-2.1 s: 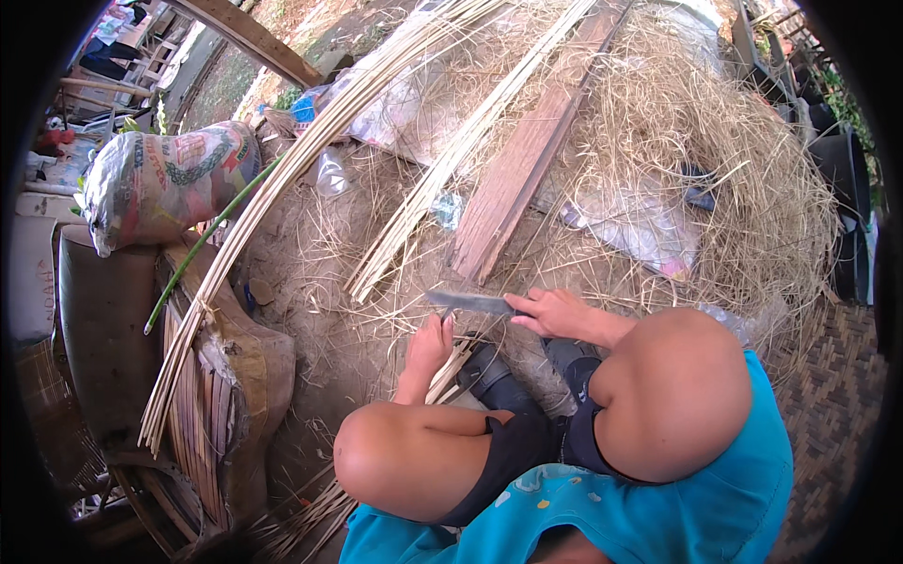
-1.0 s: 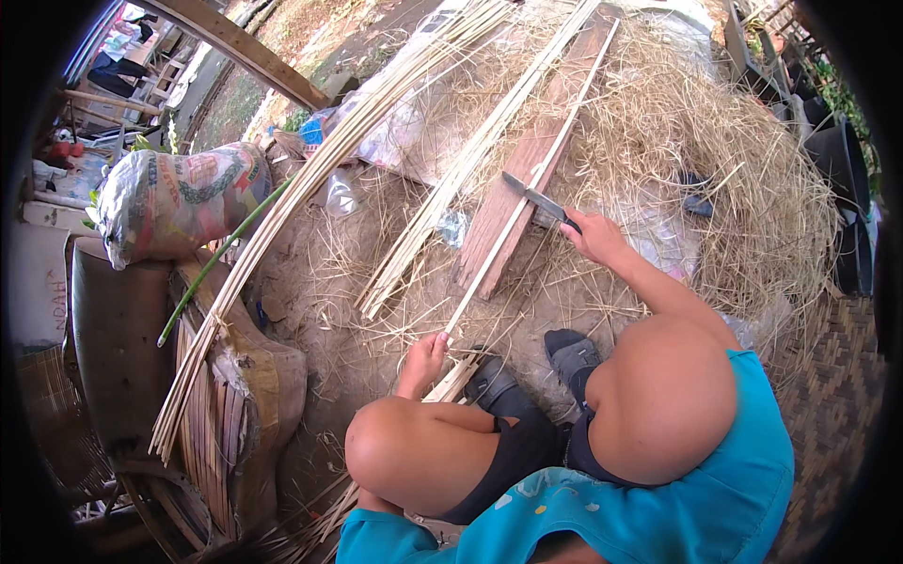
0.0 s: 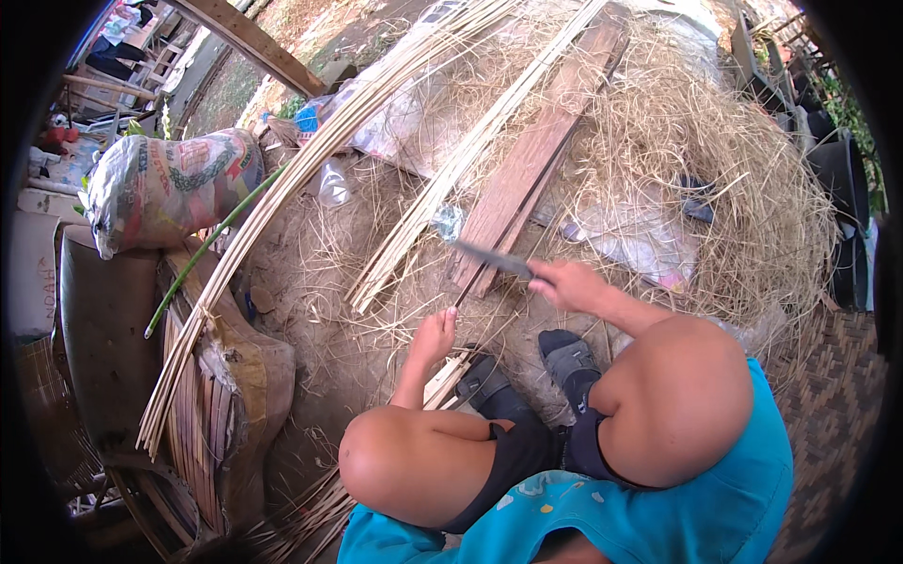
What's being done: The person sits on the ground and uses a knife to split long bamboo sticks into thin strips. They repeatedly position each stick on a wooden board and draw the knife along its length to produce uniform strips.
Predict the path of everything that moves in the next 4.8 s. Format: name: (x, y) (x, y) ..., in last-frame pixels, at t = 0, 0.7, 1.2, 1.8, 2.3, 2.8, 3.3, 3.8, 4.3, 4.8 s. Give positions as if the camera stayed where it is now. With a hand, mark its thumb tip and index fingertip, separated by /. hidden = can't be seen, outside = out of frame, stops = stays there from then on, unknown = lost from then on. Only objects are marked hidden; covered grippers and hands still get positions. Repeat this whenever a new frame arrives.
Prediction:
knife with black handle: (501, 261) (497, 258) (510, 231) (487, 282) (546, 192) (498, 256) (479, 297) (480, 299) (557, 165) (493, 264)
thin bamboo strip: (528, 200) (516, 216) (515, 204) (508, 209) (500, 238) (496, 247) (483, 254) (479, 256) (466, 282) (468, 287)
left hand: (449, 313)/(445, 329) (438, 339)/(433, 345) (446, 319)/(443, 334) (446, 308)/(445, 323) (430, 336)/(430, 348) (432, 336)/(431, 346) (448, 315)/(441, 321) (446, 309)/(444, 323) (419, 368)/(418, 383) (448, 326)/(442, 335)
right hand: (554, 248)/(553, 230) (533, 273)/(531, 253) (557, 231)/(559, 219) (560, 218)/(562, 201) (562, 220)/(562, 206) (546, 241)/(543, 225) (528, 282)/(526, 260) (541, 251)/(544, 234) (578, 190)/(581, 177) (536, 273)/(533, 254)

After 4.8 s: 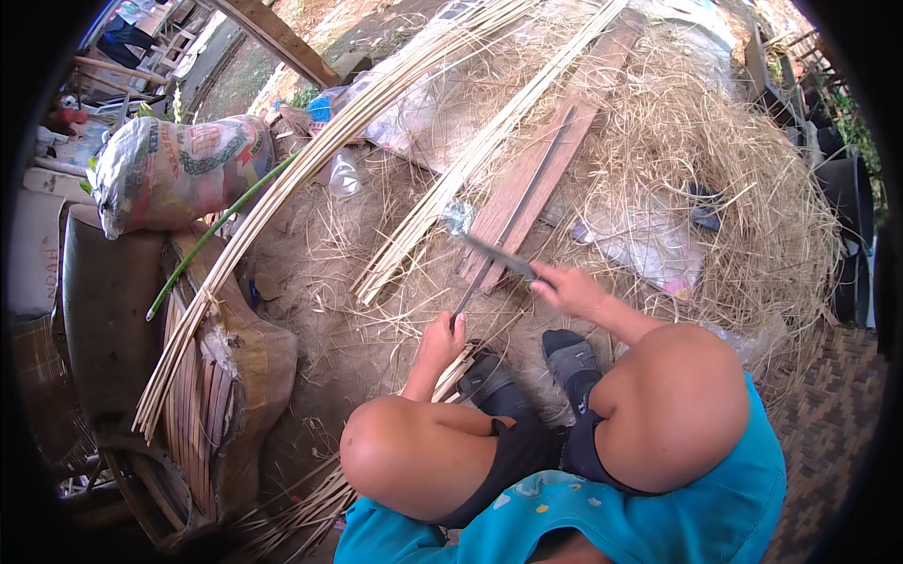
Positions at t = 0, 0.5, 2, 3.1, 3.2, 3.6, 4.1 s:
knife with black handle: (505, 259) (524, 221) (602, 182) (539, 255) (526, 269) (531, 277) (527, 280)
thin bamboo strip: (477, 282) (473, 282) (443, 336) (420, 366) stops
left hand: (456, 319)/(449, 328) (447, 323)/(443, 338) (402, 388)/(397, 390) (337, 279)/(333, 262) (349, 245)/(343, 231) (420, 194)/(423, 196) (436, 210)/(425, 206)
right hand: (547, 272)/(545, 253) (573, 224)/(577, 211) (608, 211)/(610, 209) (571, 291)/(575, 259) (563, 297)/(563, 268) (567, 305)/(566, 281) (562, 305)/(562, 283)

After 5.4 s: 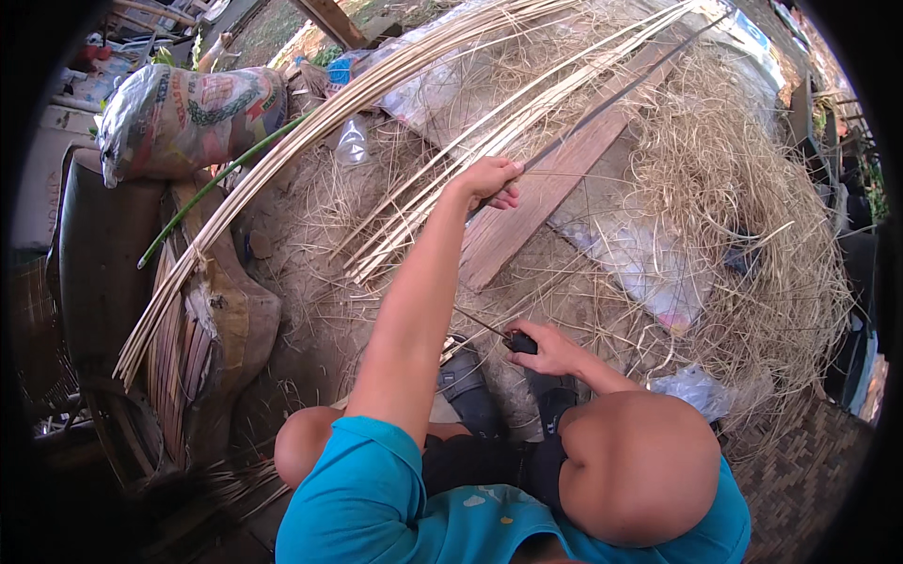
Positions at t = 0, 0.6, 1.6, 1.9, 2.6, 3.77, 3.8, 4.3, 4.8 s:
knife with black handle: (497, 331) (478, 270) (511, 201) (452, 294) hidden (557, 236) (558, 231) (536, 209) (478, 287)
thin bamboo strip: (586, 120) (576, 158) (568, 155) (570, 156) (563, 155) (540, 192) (538, 191) (551, 168) (540, 174)
left hand: (510, 167)/(507, 181) (575, 166)/(568, 168) (564, 156)/(561, 169) (571, 159)/(563, 174) (570, 159)/(561, 170) (474, 249)/(447, 254) (465, 263)/(439, 271) (433, 316)/(431, 325) (434, 319)/(422, 328)
right hand: (511, 354)/(507, 333) (520, 314)/(518, 308) (520, 289)/(516, 287) (501, 345)/(491, 322) (498, 385)/(489, 358) (578, 294)/(583, 260) (588, 283)/(591, 248) (553, 245)/(559, 231) (552, 255)/(558, 241)

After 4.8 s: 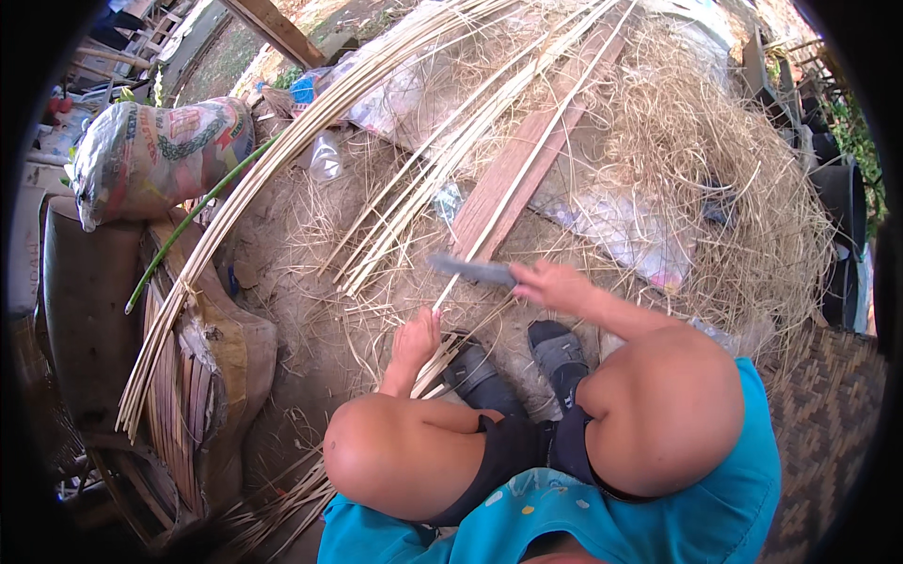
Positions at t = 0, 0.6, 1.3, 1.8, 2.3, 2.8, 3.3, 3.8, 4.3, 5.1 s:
knife with black handle: (483, 272) (604, 133) (471, 291) (623, 138) (612, 144) (498, 216) (477, 286) (473, 293) (540, 190) (495, 264)
thin bamboo strip: (533, 155) (551, 157) (530, 168) (529, 187) (530, 180) (510, 178) (532, 197) (521, 194) (515, 197) (516, 203)
left hand: (441, 310)/(429, 320) (442, 308)/(440, 321) (418, 342)/(414, 356) (392, 361)/(391, 369) (422, 324)/(418, 335) (401, 334)/(399, 352) (436, 316)/(424, 323) (420, 326)/(420, 341) (416, 322)/(417, 336) (424, 319)/(417, 336)
right hand: (554, 232)/(557, 220) (604, 168)/(611, 166) (545, 248)/(546, 228) (616, 170)/(623, 171) (606, 182)/(613, 183) (552, 220)/(555, 206) (527, 289)/(526, 266) (551, 241)/(556, 224) (584, 203)/(586, 194) (567, 226)/(570, 214)

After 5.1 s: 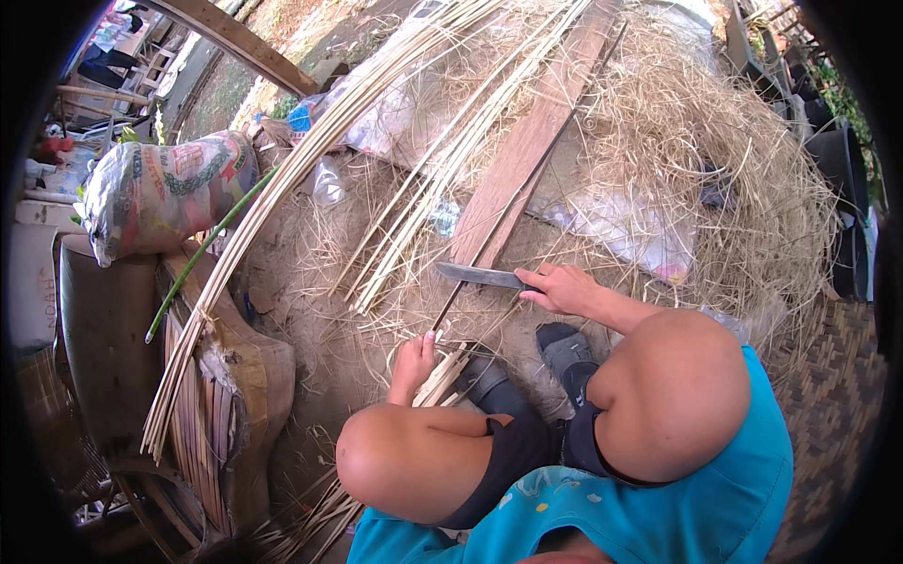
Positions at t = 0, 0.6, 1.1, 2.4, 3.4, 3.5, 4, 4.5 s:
knife with black handle: (490, 276) (582, 138) (613, 129) (472, 286) (594, 130) (535, 180) (604, 126) (601, 141)
thin bamboo strip: (504, 216) (482, 233) (494, 248) (476, 250) (462, 289) (459, 291) (463, 291) (442, 305)
left hand: (429, 337)/(426, 353) (402, 388)/(401, 400) (431, 341)/(423, 351) (443, 322)/(437, 330) (414, 370)/(412, 386) (426, 354)/(422, 367) (432, 349)/(424, 357) (415, 362)/(414, 379)
right hand: (554, 231)/(556, 218) (598, 172)/(603, 169) (603, 164)/(608, 162) (520, 280)/(520, 262) (597, 164)/(604, 162) (559, 212)/(562, 203) (609, 157)/(616, 155) (591, 172)/(596, 169)

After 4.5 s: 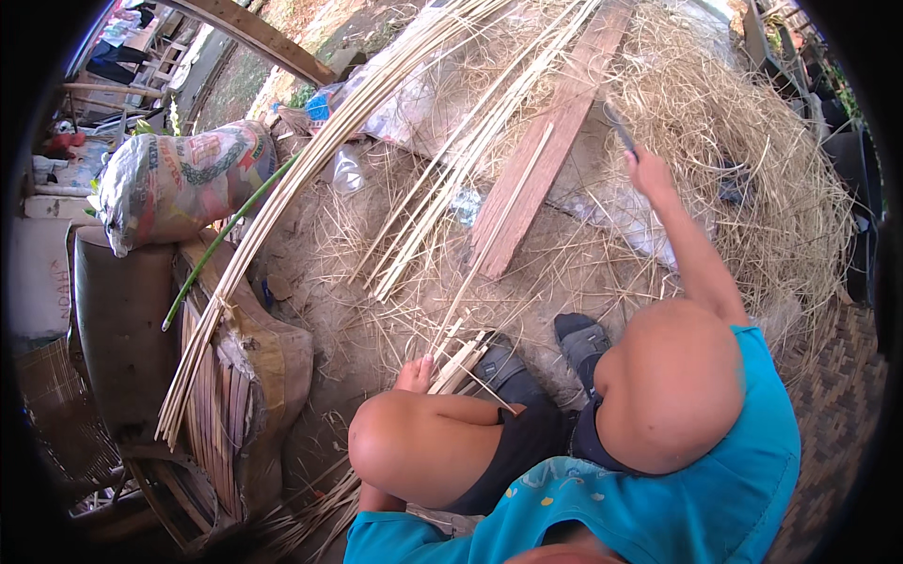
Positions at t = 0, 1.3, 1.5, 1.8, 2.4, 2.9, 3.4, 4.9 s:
knife with black handle: (621, 133) (587, 166) (540, 203) (536, 208) (516, 245) (506, 255) (574, 188) (577, 199)
thin bamboo strip: (460, 293) (478, 288) (476, 288) (472, 300) (470, 294) (466, 296) (485, 328) (485, 328)
left hand: (432, 350)/(430, 367) (460, 314)/(455, 324) (462, 309)/(465, 327) (454, 323)/(455, 337) (465, 302)/(457, 311) (463, 304)/(458, 319) (387, 352)/(375, 346) (308, 258)/(298, 259)
right hand: (611, 164)/(615, 161) (597, 202)/(601, 190) (569, 231)/(570, 219) (563, 244)/(563, 228) (551, 270)/(547, 249) (549, 265)/(549, 247) (590, 220)/(594, 203) (590, 234)/(594, 218)

